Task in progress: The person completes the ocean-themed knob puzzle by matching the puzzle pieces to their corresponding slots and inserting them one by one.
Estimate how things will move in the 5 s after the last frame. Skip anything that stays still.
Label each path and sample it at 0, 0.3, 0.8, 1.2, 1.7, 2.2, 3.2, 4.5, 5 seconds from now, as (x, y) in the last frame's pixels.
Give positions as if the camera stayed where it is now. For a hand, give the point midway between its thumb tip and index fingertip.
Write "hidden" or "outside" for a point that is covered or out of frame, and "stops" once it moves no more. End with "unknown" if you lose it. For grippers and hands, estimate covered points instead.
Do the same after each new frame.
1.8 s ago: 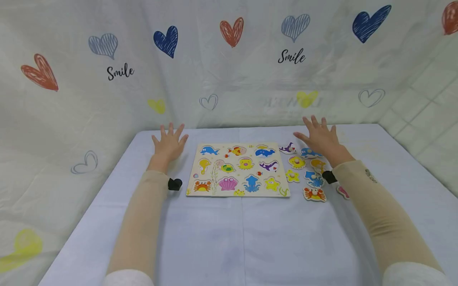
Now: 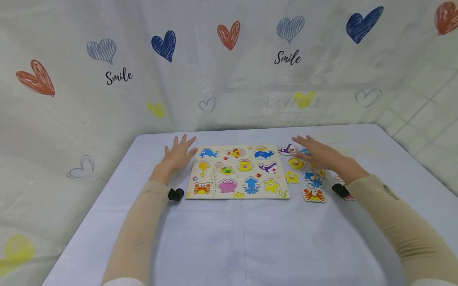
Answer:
round yellow sea creature puzzle piece: (296, 164) (296, 164) (296, 164) (295, 165) (295, 165) (294, 165) (277, 157) (247, 163) (245, 165)
left hand: (201, 143) (203, 146) (202, 155) unknown
right hand: (299, 148) (301, 154) (304, 161) (304, 163) (301, 164) (302, 164) (282, 157) (254, 161) (251, 164)

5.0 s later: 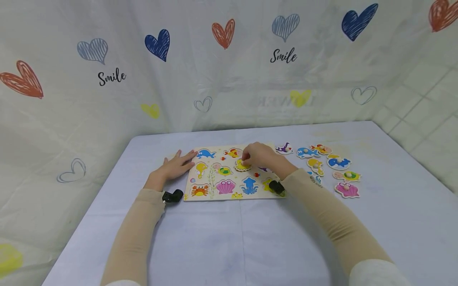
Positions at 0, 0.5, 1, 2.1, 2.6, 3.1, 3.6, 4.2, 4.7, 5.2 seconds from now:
right hand: (248, 165) (247, 165) (247, 166) (271, 154) (285, 166) (294, 175) (294, 177) (296, 176) (298, 174) (289, 180)

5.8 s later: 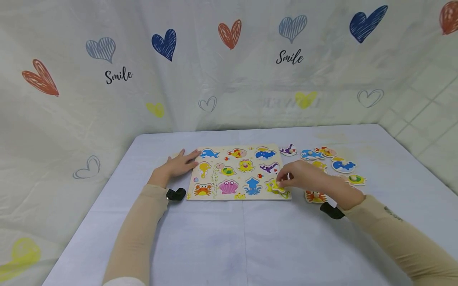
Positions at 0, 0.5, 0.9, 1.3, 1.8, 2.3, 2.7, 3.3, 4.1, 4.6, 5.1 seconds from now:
right hand: (284, 186) (279, 188) (278, 187) (278, 187) (278, 186) (278, 187) (278, 187) (285, 173) (299, 144) (299, 150) (298, 151)

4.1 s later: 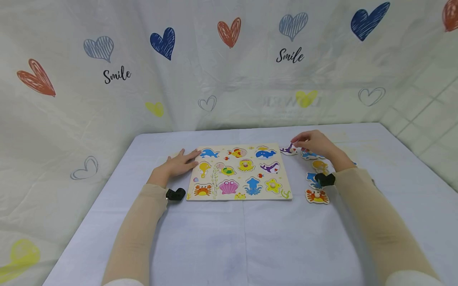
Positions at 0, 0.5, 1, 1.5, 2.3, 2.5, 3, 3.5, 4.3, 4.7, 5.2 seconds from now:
purple shark puzzle piece: (288, 149) (289, 150) (289, 150) (292, 148) (288, 146) (283, 149) (274, 157) (270, 163) (269, 167) stops
right hand: (299, 144) (299, 149) (298, 151) (301, 150) (296, 149) (292, 152) (284, 160) (279, 166) (277, 169) stops

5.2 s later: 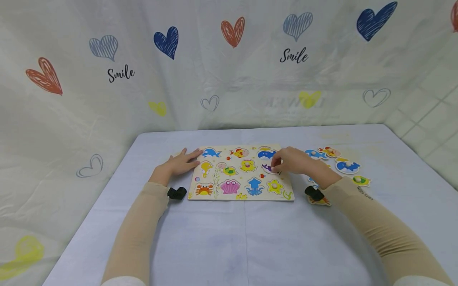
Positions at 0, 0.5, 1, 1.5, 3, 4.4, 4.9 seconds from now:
light blue dolphin puzzle piece: (315, 154) (315, 154) (315, 154) hidden (313, 156) (257, 142) (236, 145)
right hand: (279, 172) (278, 171) (279, 166) (295, 155) (320, 154) (265, 141) (243, 144)

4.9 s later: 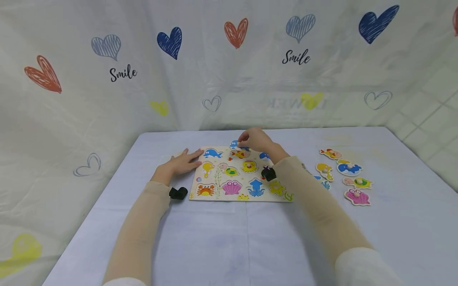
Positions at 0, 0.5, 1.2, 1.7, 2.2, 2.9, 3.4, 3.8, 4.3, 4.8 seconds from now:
light blue dolphin puzzle piece: (238, 145) (221, 149) (213, 152) stops
right hand: (245, 145) (227, 149) (221, 151) (218, 151) (216, 151) (218, 150) (226, 145) (237, 143) (265, 142) (296, 145)

